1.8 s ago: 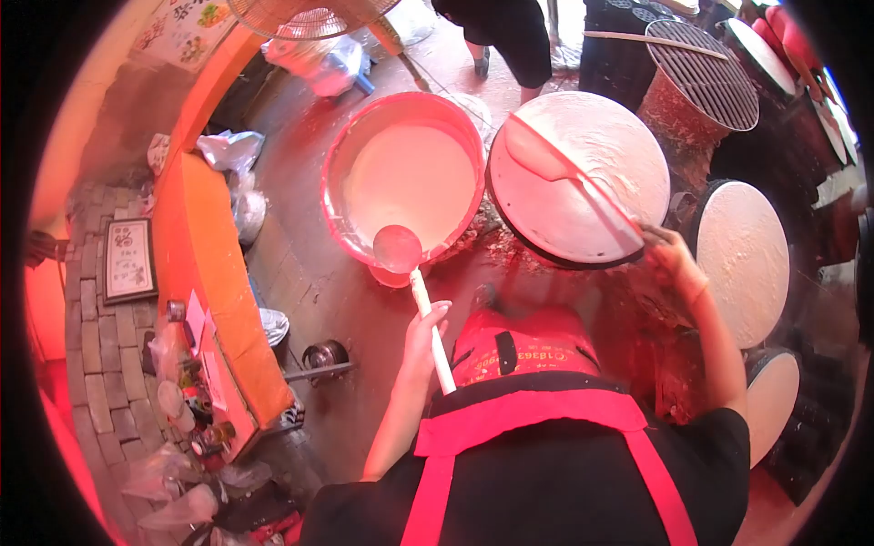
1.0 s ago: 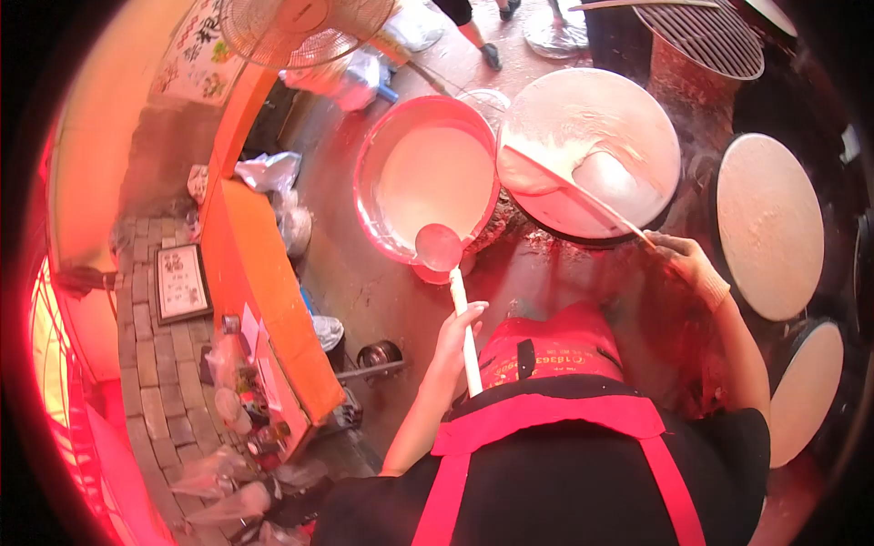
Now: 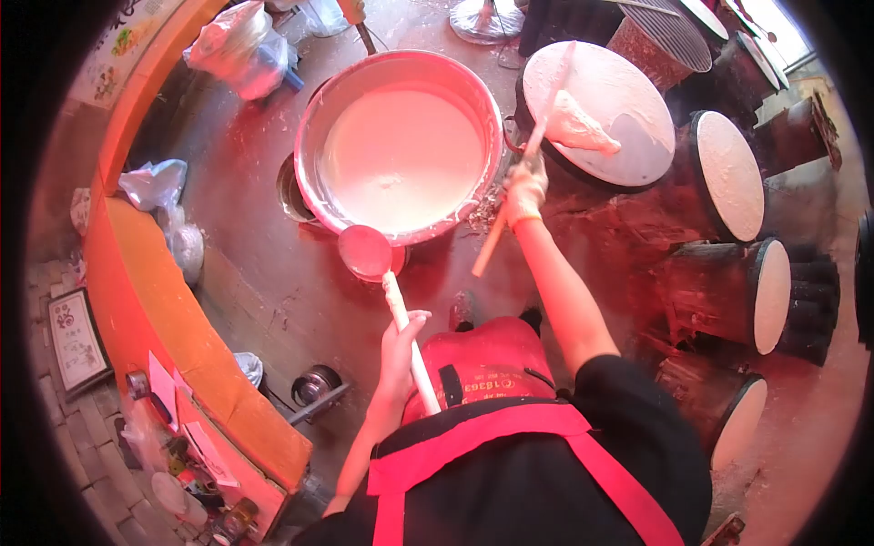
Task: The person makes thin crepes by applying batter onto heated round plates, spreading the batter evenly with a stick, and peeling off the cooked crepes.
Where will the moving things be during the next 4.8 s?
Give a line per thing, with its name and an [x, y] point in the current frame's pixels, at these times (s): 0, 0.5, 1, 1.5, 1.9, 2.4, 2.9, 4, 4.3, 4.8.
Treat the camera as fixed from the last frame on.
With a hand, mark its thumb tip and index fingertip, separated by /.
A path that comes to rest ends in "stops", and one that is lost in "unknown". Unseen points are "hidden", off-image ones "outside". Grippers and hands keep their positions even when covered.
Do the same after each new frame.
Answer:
ladle with a pale handle: [392, 293] [430, 287] [539, 264] [608, 242] [600, 230] [591, 211] [624, 160] [716, 281] [803, 302] [827, 287]
long flat wooden spreading stick: [530, 153] [557, 185] [622, 209] [661, 202] [676, 204] [664, 208] [648, 211] [757, 268] [801, 298] [792, 281]
left hand: [422, 319]/[425, 314] [456, 319]/[455, 306] [561, 292]/[561, 286] [624, 271]/[617, 273] [608, 250]/[604, 251] [598, 216]/[596, 225] [633, 162]/[627, 166] [714, 277]/[720, 289] [802, 303]/[803, 310] [826, 288]/[826, 297]
right hand: [527, 154]/[529, 145] [571, 192]/[559, 191] [644, 227]/[634, 220] [665, 198]/[660, 182] [668, 212]/[670, 198] [672, 229]/[669, 212] [661, 230]/[653, 217] [745, 312]/[743, 315] [792, 331]/[791, 332] [788, 309]/[796, 301]

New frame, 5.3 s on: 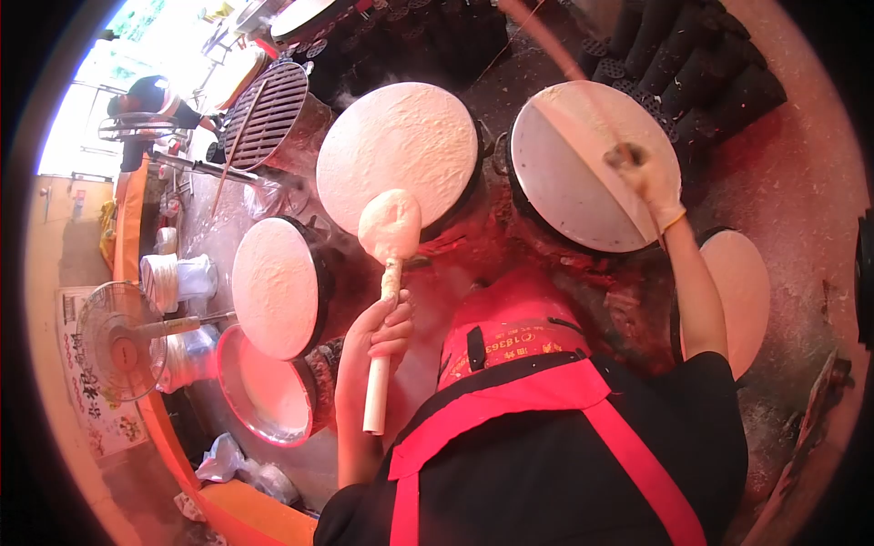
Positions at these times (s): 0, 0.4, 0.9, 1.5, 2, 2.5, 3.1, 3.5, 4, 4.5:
ladle with a pale handle: [389, 293] [374, 280] [264, 341] [219, 346] [256, 375] [469, 359] [708, 334] [661, 332] [506, 238] [470, 229]
long flat wooden spreading stick: [590, 98] [760, 45] [362, 22] [303, 77] [318, 137] [438, 390] [701, 357] [687, 358] [501, 285] [467, 267]
thin round cooked crepe: [615, 147] [717, 100] [444, 86] [256, 96] [273, 107] stops
dark wiping rag: hidden hidden hidden hidden hidden hidden [826, 418] [788, 249] [566, 185] [720, 191]
left hand: [386, 297]/[407, 292] [365, 287]/[388, 280] [270, 340]/[273, 343] [221, 350]/[227, 346] [260, 379]/[269, 373] [461, 375]/[483, 369] [699, 335]/[716, 334] [647, 338]/[671, 327] [534, 261]/[527, 243] [483, 242]/[491, 235]
right hand: [611, 156]/[613, 155] [739, 60]/[728, 53] [331, 10]/outside [292, 73]/[292, 82] [317, 156]/[312, 159] [594, 352]/[602, 350] [825, 429]/[822, 420] [797, 267]/[788, 261] [596, 199]/[571, 202] [710, 185]/[709, 173]

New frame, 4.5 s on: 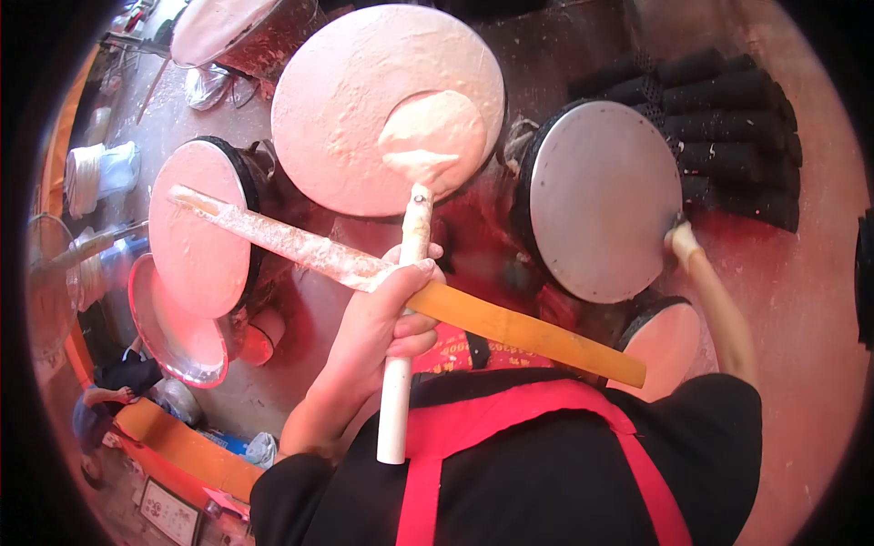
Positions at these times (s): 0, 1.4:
ladle with a pale handle: [415, 243] [606, 394]
long flat wooden spreading stick: [403, 287] [595, 406]
dark wiping rag: [676, 229] [718, 413]
left hand: [427, 267]/[437, 251] [593, 395]/[611, 401]
right hand: [669, 221]/[673, 208] [725, 414]/[723, 408]

